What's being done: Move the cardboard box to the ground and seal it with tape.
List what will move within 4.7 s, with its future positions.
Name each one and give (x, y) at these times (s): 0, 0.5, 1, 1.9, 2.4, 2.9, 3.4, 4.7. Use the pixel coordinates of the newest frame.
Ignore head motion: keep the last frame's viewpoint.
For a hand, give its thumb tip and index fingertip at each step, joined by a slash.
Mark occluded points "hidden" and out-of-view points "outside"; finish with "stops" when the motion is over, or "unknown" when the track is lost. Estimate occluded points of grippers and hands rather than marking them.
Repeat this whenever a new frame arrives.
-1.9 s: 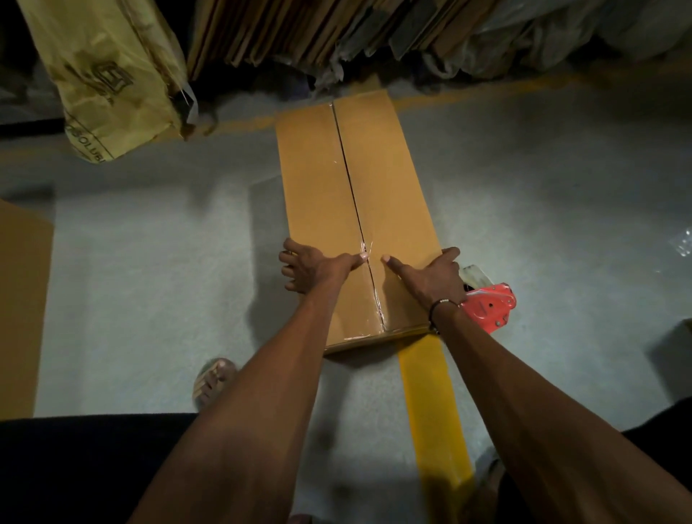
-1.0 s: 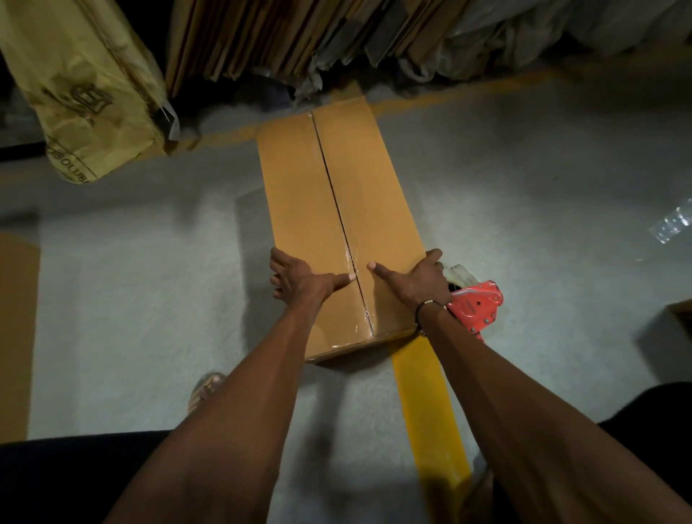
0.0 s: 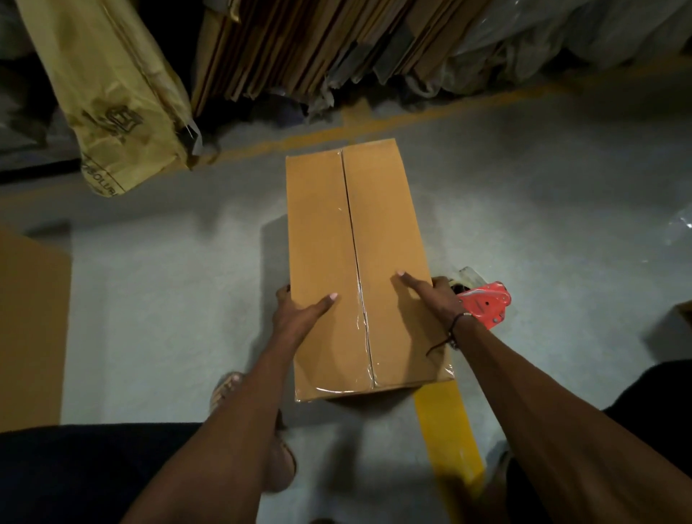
taped brown cardboard box: (360, 268) (359, 242) hidden hidden hidden outside outside hidden
left hand: (338, 294)/(292, 286) (331, 272)/(282, 249) unknown
right hand: (400, 274)/(426, 280) (412, 247)/(423, 237) unknown

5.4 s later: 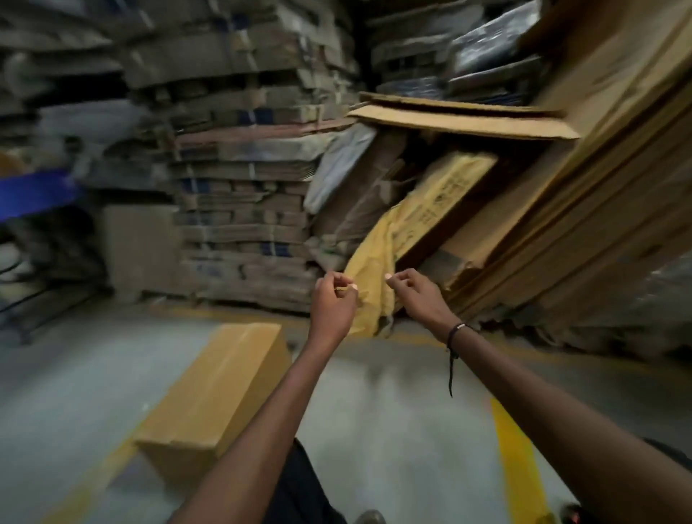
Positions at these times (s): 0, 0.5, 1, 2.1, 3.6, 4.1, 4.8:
brown cardboard box with scuffed corners: (214, 400) (214, 400) (214, 400) (298, 403) (472, 401) (469, 410) (467, 406)
left hand: (353, 285)/(351, 285) (184, 379)/(181, 376) (154, 427)/(122, 441) (260, 428)/(215, 421) (472, 447)/(420, 414) (424, 438)/(394, 396) (420, 423)/(396, 403)
right hand: (387, 274)/(392, 285) (252, 357)/(261, 360) (207, 411)/(248, 402) (310, 434)/(333, 424) (497, 430)/(537, 433) (471, 445)/(489, 441) (518, 434)/(539, 418)

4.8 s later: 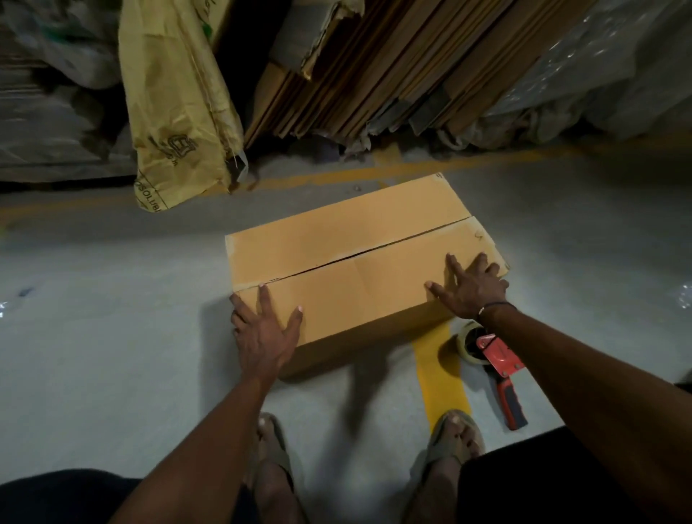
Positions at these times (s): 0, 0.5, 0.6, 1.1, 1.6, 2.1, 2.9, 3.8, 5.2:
red tape dispenser with clear tape roll: (495, 357) (495, 357) (495, 357) (506, 346) (540, 329) outside (280, 168) (225, 192) (296, 239)
left hand: (299, 310)/(261, 290) (316, 294)/(295, 274) (366, 292)/(355, 269) (479, 299)/(474, 281) (477, 298)/(469, 279) (423, 308)/(421, 308) (258, 259)/(275, 244) (212, 246)/(218, 241) (229, 273)/(230, 279)
right hand: (430, 284)/(454, 254) (483, 296)/(499, 277) (506, 308)/(527, 301) (511, 347)/(506, 370) (562, 337)/(546, 357) (662, 234)/(593, 273) (346, 175)/(329, 235) (296, 168)/(292, 230) (342, 243)/(336, 206)

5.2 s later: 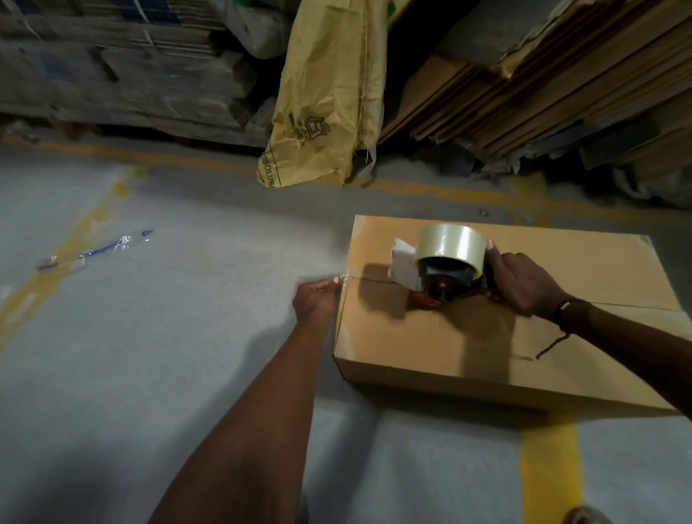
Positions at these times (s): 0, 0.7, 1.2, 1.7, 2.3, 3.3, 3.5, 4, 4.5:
red tape dispenser with clear tape roll: (443, 270) (431, 272) (564, 287) (574, 287) (563, 283) (682, 299) (679, 304) outside outside
left hand: (338, 278)/(335, 284) (363, 264)/(355, 292) (363, 266)/(344, 285) (366, 258)/(346, 243) (568, 347)/(533, 297) outside/(616, 296) (690, 381)/(602, 302) (683, 379)/(605, 301) outside/(667, 304)
right hand: (480, 283)/(485, 237) (483, 250)/(481, 250) (617, 255)/(618, 297) (633, 273)/(629, 310) (625, 264)/(632, 307) outside outside outside outside

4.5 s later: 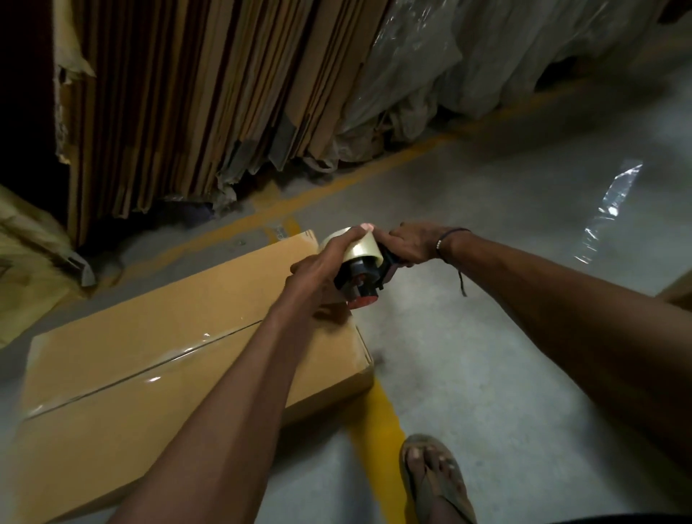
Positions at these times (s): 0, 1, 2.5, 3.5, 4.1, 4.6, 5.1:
red tape dispenser with clear tape roll: (360, 270) (375, 268) (397, 270) (398, 308) (407, 315) stops
left hand: (356, 238)/(346, 258) (377, 234)/(320, 269) (390, 263)/(343, 273) (360, 327)/(327, 292) (332, 312)/(311, 289) (308, 315)/(296, 290) (254, 414)/(230, 318)
right hand: (366, 230)/(395, 266) (389, 233)/(414, 263) (403, 245)/(435, 260) (419, 339)/(423, 341) (326, 292)/(329, 295) (312, 297)/(323, 266) (263, 401)/(270, 308)

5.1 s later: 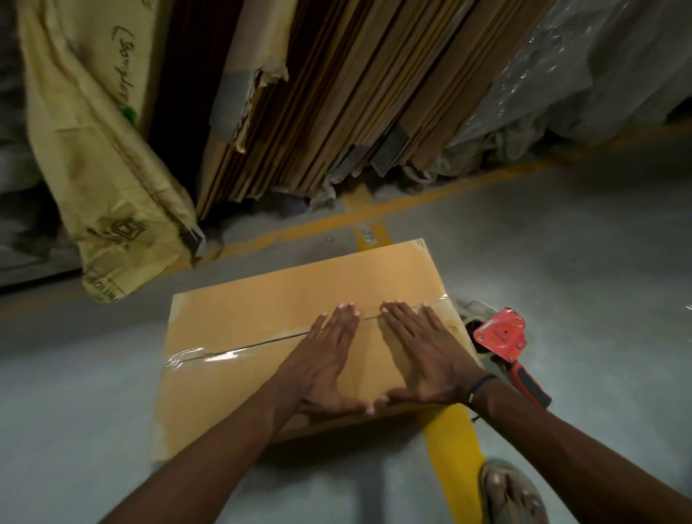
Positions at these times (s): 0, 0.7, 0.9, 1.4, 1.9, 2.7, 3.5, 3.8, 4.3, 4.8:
left hand: (376, 405)/(356, 311) (370, 416)/(354, 331) (371, 415)/(353, 330) (370, 417)/(343, 343) (306, 432)/(283, 336) (234, 451)/(218, 368) (194, 351)/(171, 362) (193, 351)/(169, 364) (194, 355)/(162, 360) (339, 416)/(338, 378)
right hand: (382, 394)/(388, 308) (383, 402)/(380, 329) (384, 402)/(379, 329) (383, 403)/(383, 331) (326, 430)/(309, 328) (299, 440)/(299, 341) (239, 407)/(235, 347) (326, 381)/(313, 328) (389, 350)/(379, 308) (372, 271)/(376, 244)

